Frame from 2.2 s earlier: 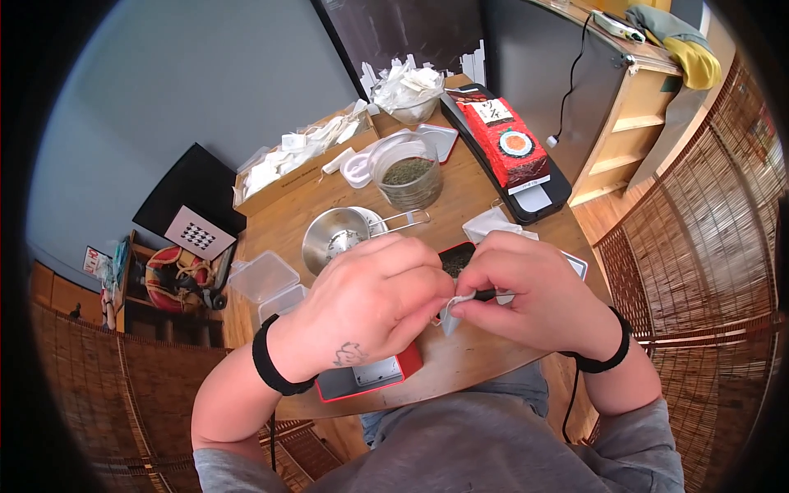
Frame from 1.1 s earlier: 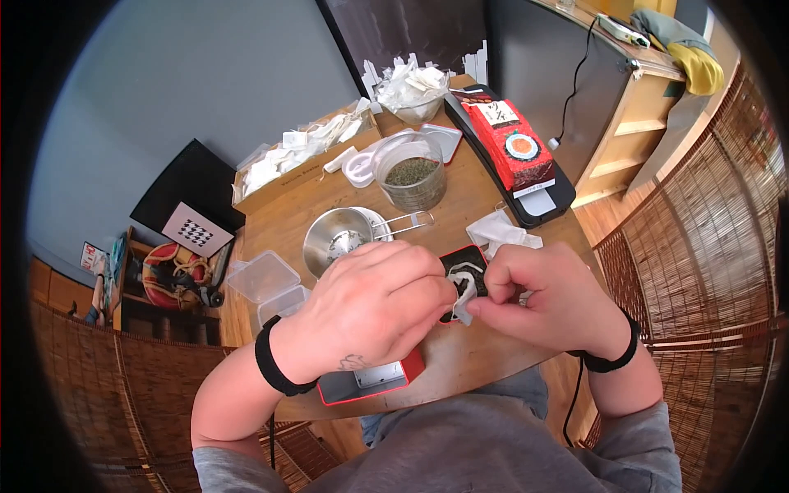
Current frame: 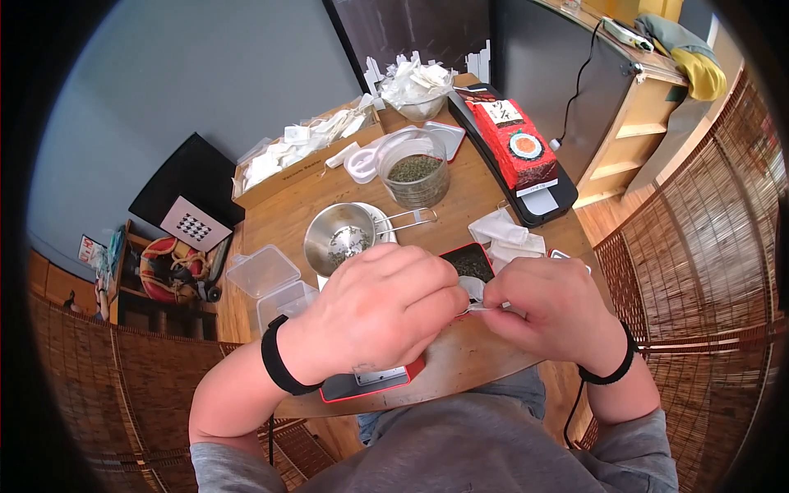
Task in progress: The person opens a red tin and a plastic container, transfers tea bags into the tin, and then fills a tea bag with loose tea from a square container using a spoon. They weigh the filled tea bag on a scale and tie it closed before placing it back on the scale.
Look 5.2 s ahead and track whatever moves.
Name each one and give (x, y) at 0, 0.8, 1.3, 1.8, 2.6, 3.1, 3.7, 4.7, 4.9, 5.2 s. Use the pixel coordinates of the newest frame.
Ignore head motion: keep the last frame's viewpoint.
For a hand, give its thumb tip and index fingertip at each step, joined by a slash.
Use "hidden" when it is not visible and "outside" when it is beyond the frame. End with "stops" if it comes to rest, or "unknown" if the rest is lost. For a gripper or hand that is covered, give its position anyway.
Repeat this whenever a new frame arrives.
white drawstring tea bag: (471, 295) (466, 308) (464, 313) (457, 300) (471, 288) (491, 259) (479, 279) (463, 275) (468, 267) (456, 278)
left hand: (439, 311)/(458, 299) (422, 331)/(449, 318) (420, 332)/(446, 316) (423, 320)/(443, 307) (449, 271)/(448, 266) (447, 251)/(433, 239) (457, 275)/(455, 266) (449, 273)/(452, 259) (452, 273)/(453, 257) (458, 269)/(440, 268)
right hand: (485, 312)/(495, 305) (495, 323)/(485, 304) (483, 328)/(491, 323) (481, 321)/(476, 306) (489, 348)/(502, 289) (492, 269)/(489, 239) (477, 297)/(483, 272) (484, 268)/(485, 263) (491, 263)/(491, 257) (489, 262)/(490, 258)

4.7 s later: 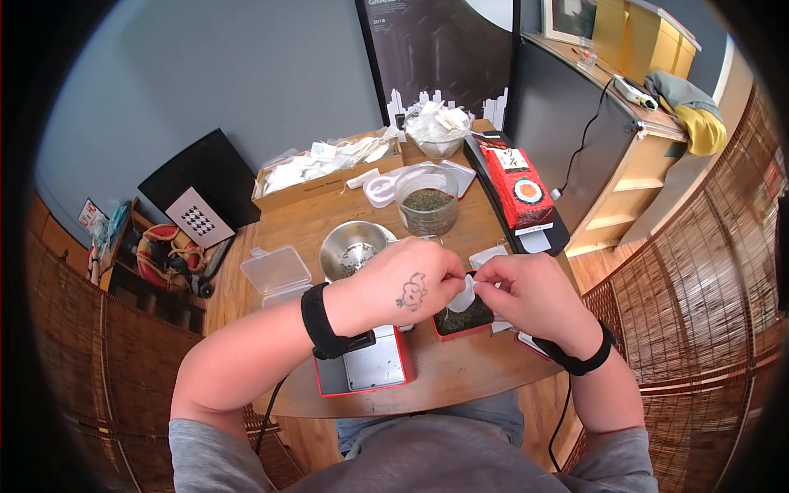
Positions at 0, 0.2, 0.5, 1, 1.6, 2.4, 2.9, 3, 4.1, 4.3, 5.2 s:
white drawstring tea bag: (462, 296) (468, 289) (456, 297) (460, 289) (466, 283) (469, 284) (469, 273) (469, 275) (529, 269) (504, 296) (504, 296)
red tin lid with silver underside: (533, 341) (533, 341) (533, 341) (533, 341) (533, 341) (533, 341) (533, 341) (533, 341) (533, 341) (533, 341) (599, 352)
left hand: (454, 288)/(456, 278) (456, 288)/(457, 277) (461, 285)/(446, 284) (464, 276)/(450, 276) (469, 277)/(459, 279) (476, 267)/(456, 274) (476, 256)/(459, 267) (476, 257)/(459, 268) (328, 405)/(317, 341) (339, 432)/(300, 339) (368, 411)/(320, 332)
right hand: (483, 287)/(484, 283) (489, 283)/(490, 279) (488, 282)/(489, 281) (490, 285)/(501, 287) (483, 307)/(499, 303) (492, 306)/(500, 301) (484, 316)/(483, 300) (483, 314)/(481, 296) (557, 271)/(560, 248) (571, 297)/(575, 284) (624, 382)/(651, 353)

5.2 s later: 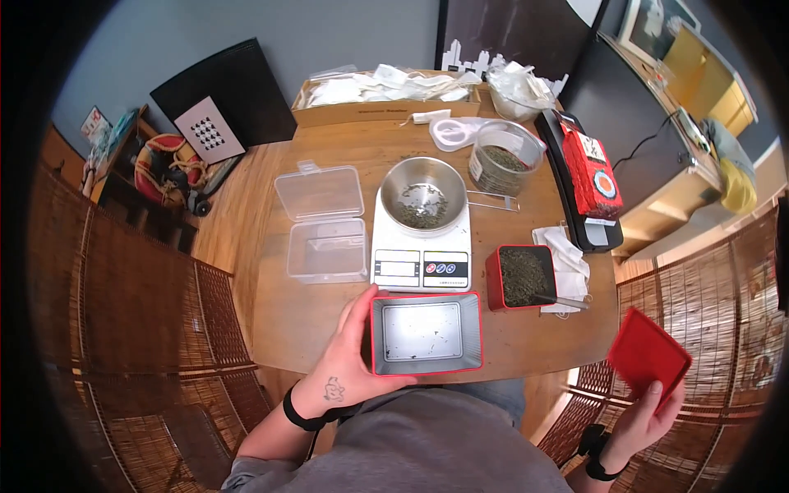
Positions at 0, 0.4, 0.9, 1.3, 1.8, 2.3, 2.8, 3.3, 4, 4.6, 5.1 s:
large red rectangular tin: (425, 333) (427, 339) (438, 338) (427, 336) (172, 264) (290, 134) (325, 129) stops
red tin lid with silver underside: (648, 355) (485, 327) (460, 333) (431, 332) (119, 266) (272, 114) (314, 108) stops
left hand: (410, 380)/(375, 280) (420, 378)/(364, 284) (418, 377)/(367, 290) (415, 376)/(382, 303) (156, 316)/(108, 275) (273, 149)/(248, 112) (313, 140)/(286, 97) (218, 222)/(223, 209) (393, 338)/(386, 312) (400, 326)/(391, 300) (394, 370)/(390, 347)
right hand: (653, 387)/(677, 367) (500, 334)/(514, 265) (477, 337)/(489, 281) (461, 334)/(466, 277) (531, 377)/(533, 334) (577, 372)/(584, 346) (574, 365)/(585, 342) (557, 355)/(557, 345) (496, 382)/(502, 352) (443, 338)/(466, 282) (449, 372)/(471, 314)

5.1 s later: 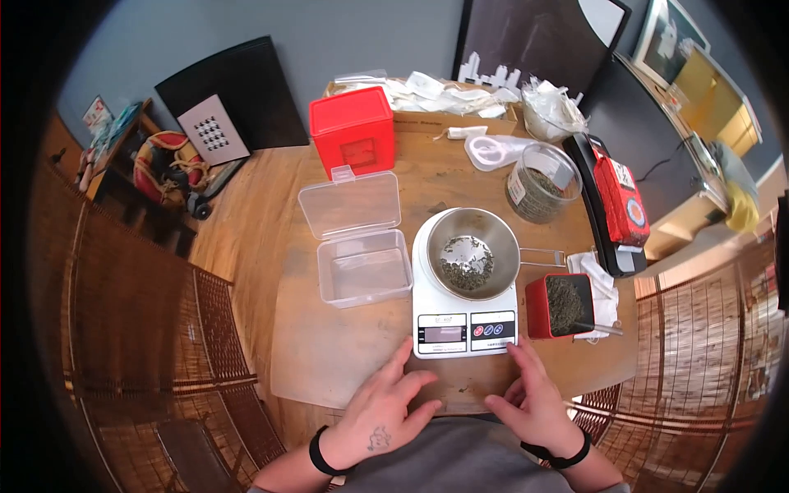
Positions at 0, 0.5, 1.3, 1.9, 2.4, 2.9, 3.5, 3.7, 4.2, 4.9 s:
left hand: (438, 404)/(433, 380) (422, 402)/(423, 377) (412, 390)/(412, 376) (384, 348)/(392, 346) (387, 365)/(397, 356) (381, 363)/(394, 353) (382, 363)/(393, 353) (423, 394)/(432, 384) (467, 374)/(481, 362) (357, 325)/(363, 320)
right hand: (491, 402)/(513, 343) (503, 387)/(522, 345) (528, 390)/(530, 384) (556, 390)/(549, 380) (552, 375)/(547, 372) (550, 377)/(546, 362) (546, 397)/(541, 383) (547, 406)/(548, 392) (546, 422)/(548, 409) (624, 333)/(624, 325)

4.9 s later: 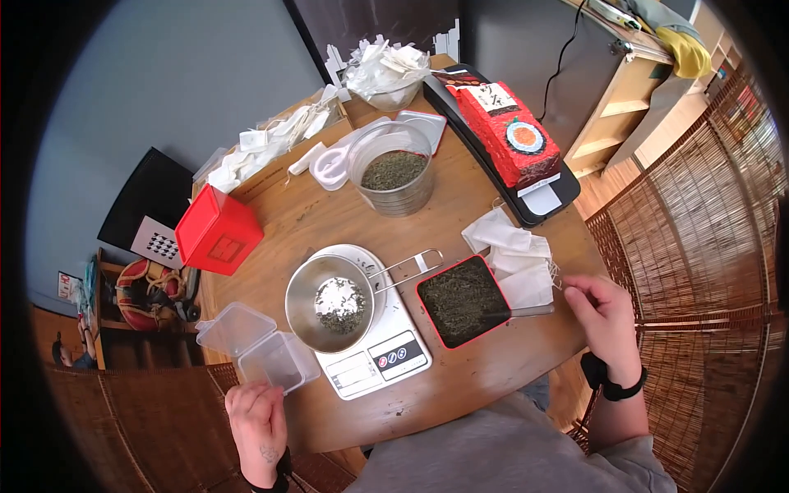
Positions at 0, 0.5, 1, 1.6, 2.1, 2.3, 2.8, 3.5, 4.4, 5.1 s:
white drawstring tea bag: (528, 287) (525, 288) (529, 290) (372, 355) (335, 343) (339, 352) (347, 388) (334, 380) (328, 323) (359, 459)
left hand: (278, 398)/(278, 393) (279, 415)/(274, 408) (308, 415)/(301, 410) (383, 412)/(350, 364) (357, 347)/(343, 315) (377, 359)/(368, 326) (388, 399)/(383, 358) (374, 393)/(366, 363) (348, 331)/(333, 309) (388, 462)/(381, 449)
right hand: (570, 293)/(569, 281) (547, 290)/(553, 279) (548, 288)/(554, 286) (411, 339)/(425, 327) (375, 310)/(368, 300) (384, 347)/(371, 331) (407, 402)/(383, 388) (479, 380)/(454, 343) (496, 410)/(485, 385) (438, 412)/(429, 368)

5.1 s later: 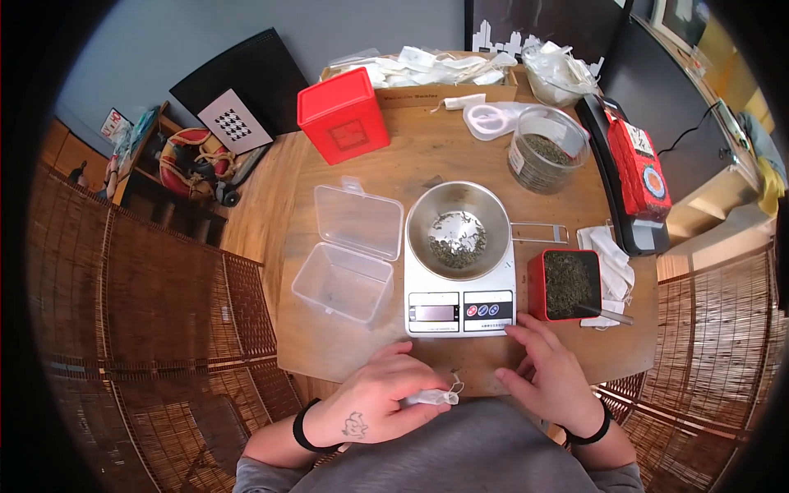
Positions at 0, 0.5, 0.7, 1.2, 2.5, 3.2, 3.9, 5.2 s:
white drawstring tea bag: (429, 397) (438, 382) (429, 401) (338, 259) (450, 411) (443, 373) (468, 298) (484, 258)
white digital kitchen scale: (460, 274) (461, 276) (466, 295) stops
steel bowl with wire handle: (459, 230) (461, 236) (465, 263) (474, 264) stops
clear plastic box with hinged lid: (350, 251) (350, 251) (350, 251) (363, 231) (337, 253) stops
left hand: (442, 412)/(443, 396) (451, 392)/(451, 381) (443, 413)/(444, 400) (345, 272)/(342, 256) (448, 415)/(458, 403) (443, 379)/(454, 361) (496, 298)/(497, 261) (476, 268)/(463, 267)
right hand: (501, 379)/(512, 332) (497, 386)/(511, 330) (504, 406)/(520, 352) (531, 399)/(534, 373) (559, 281)/(537, 247) (511, 397)/(509, 380) (506, 310)/(502, 311) (507, 275)/(516, 286)

